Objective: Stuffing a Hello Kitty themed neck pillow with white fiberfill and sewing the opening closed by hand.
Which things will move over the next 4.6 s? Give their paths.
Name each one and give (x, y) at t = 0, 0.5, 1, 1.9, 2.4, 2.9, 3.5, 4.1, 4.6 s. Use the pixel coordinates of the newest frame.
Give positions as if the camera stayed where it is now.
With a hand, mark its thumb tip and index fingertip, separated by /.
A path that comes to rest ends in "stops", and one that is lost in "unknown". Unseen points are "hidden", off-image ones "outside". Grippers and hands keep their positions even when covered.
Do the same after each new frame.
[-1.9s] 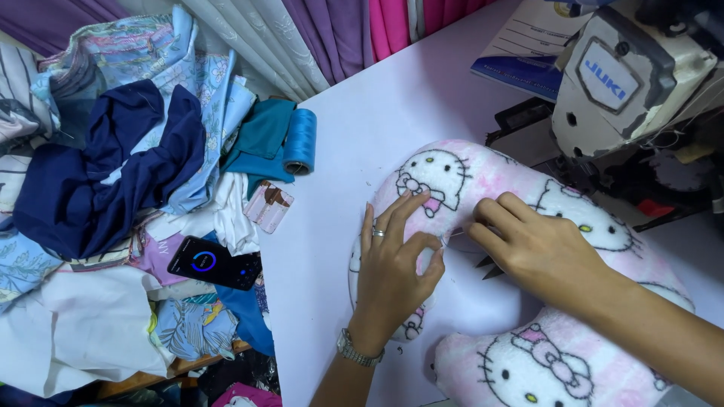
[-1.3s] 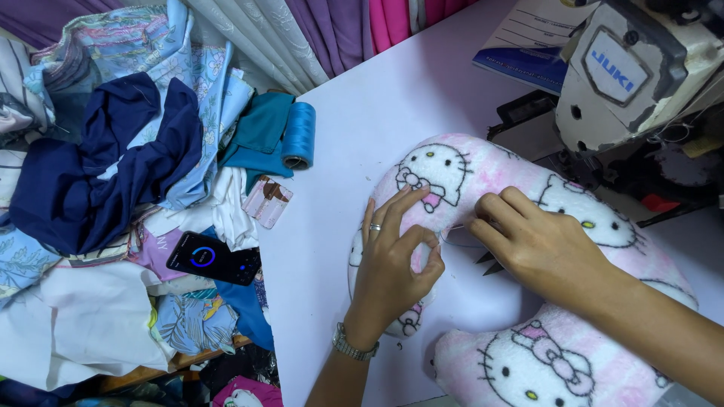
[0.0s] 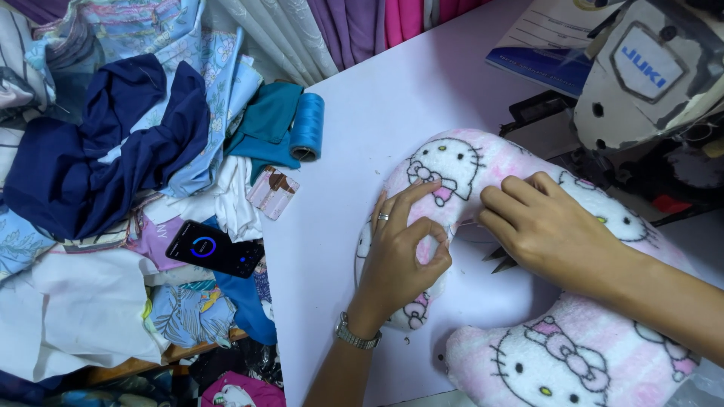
sewing needle with blue thread: (467, 223) (465, 223) (465, 223) (455, 223) (456, 227) (453, 227) (458, 236) hidden hidden
left hand: (442, 248)/(441, 247) (441, 247)/(441, 247) (440, 248)/(441, 247) (437, 246)/(437, 247) (435, 240)/(432, 242) (445, 233)/(446, 235) (454, 236)/(451, 236) (448, 237)/(441, 238) (440, 238)/(443, 230)
right hand: (493, 211)/(495, 219) (494, 208)/(492, 219) (496, 208)/(491, 217) (469, 206)/(462, 206) (482, 199)/(461, 210) (467, 204)/(458, 222) (467, 234)/(459, 224) (470, 232)/(464, 242) (462, 245)/(456, 245)

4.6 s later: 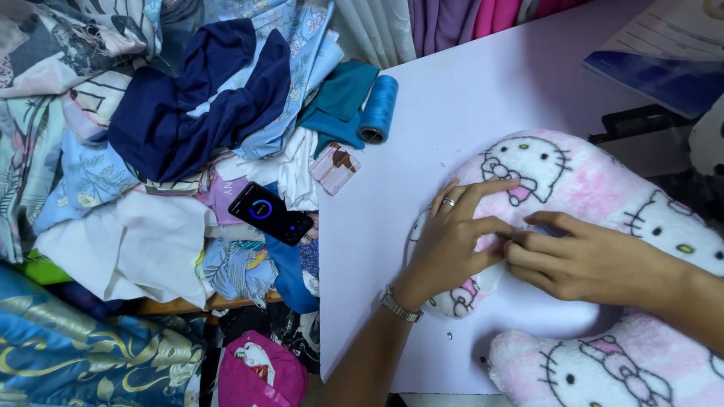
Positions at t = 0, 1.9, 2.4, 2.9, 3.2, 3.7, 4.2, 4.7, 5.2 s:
pink Hello Kitty neck pillow: (620, 194) (524, 173) stops
black smartphone: (270, 214) (252, 208) (276, 213) stops
left hand: (507, 244)/(512, 236) (265, 197)/(237, 200) (271, 226)/(271, 227) (299, 237)/(275, 234) (295, 251)/(264, 238) (295, 250)/(274, 233) (300, 246)/(279, 228) (312, 244)/(295, 225) (322, 257)/(313, 229)
right hand: (528, 255)/(520, 254) (534, 198)/(533, 200) (545, 191)/(546, 198) unknown

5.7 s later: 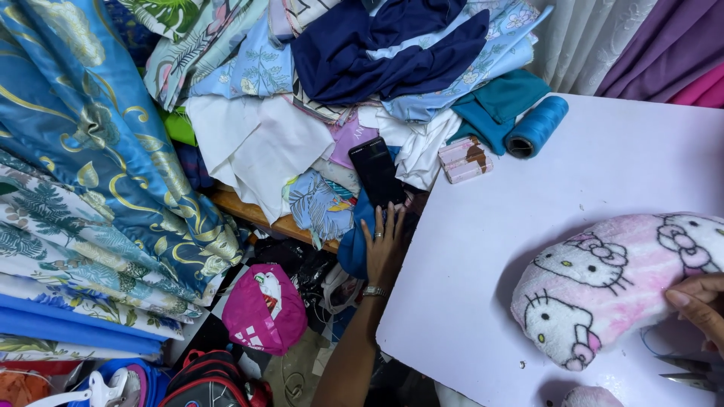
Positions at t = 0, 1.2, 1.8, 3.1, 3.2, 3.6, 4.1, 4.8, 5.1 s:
pink Hello Kitty neck pillow: (647, 260) (647, 260) outside outside outside outside outside outside outside
sewing needle with blue thread: hidden (662, 299) hidden (690, 312) (688, 311) (684, 310) (672, 305) (657, 300) (661, 301)
left hand: (408, 232)/(403, 208) (379, 226)/(394, 206) (707, 345)/outside (648, 293)/(680, 299) (648, 293)/(679, 299) (646, 292)/(678, 298) (683, 299)/(671, 296) (660, 293)/(662, 275) (663, 294)/(660, 278)
right hand: (672, 292)/(672, 293) (679, 299)/(672, 294) outside (708, 322)/(700, 324) (706, 323)/(697, 322) (699, 318)/(696, 316) (689, 313)/(690, 307) (704, 330)/(680, 300) outside/(687, 307)

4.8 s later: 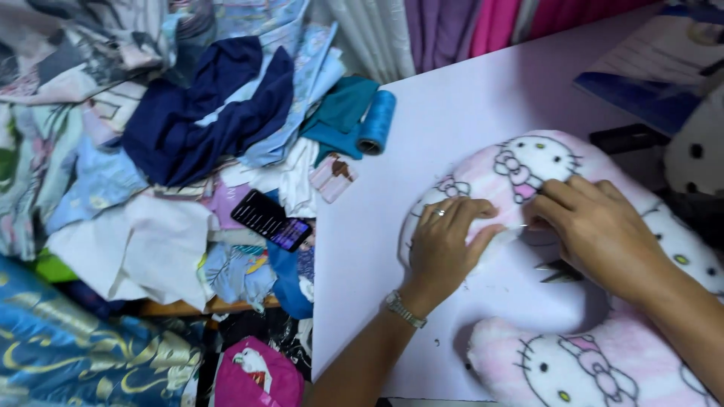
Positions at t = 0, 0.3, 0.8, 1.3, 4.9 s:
pink Hello Kitty neck pillow: (600, 172) (613, 188) (618, 192) (612, 192) (518, 167)
left hand: (502, 226)/(492, 212) (504, 226)/(493, 215) (505, 224)/(492, 214) (503, 225)/(497, 220) (526, 240)/(544, 220)
right hand: (559, 235)/(531, 219) (568, 225)/(535, 224) (567, 224)/(536, 225) (548, 219)/(531, 225) unknown

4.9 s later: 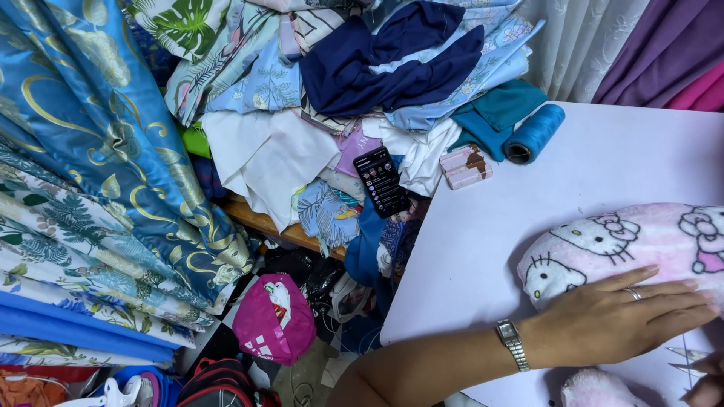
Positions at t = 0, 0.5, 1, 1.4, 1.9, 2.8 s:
pink Hello Kitty neck pillow: (673, 243) (678, 249) (691, 254) (699, 255) (718, 247) (703, 236)
sewing needle with blue thread: hidden hidden (671, 312) (670, 316) (672, 316) (689, 320)
left hand: (666, 319)/(709, 310) (657, 318)/(709, 314) (661, 302)/(657, 237) (642, 269)/(634, 285) (623, 280)/(623, 287) (633, 273)/(645, 257)

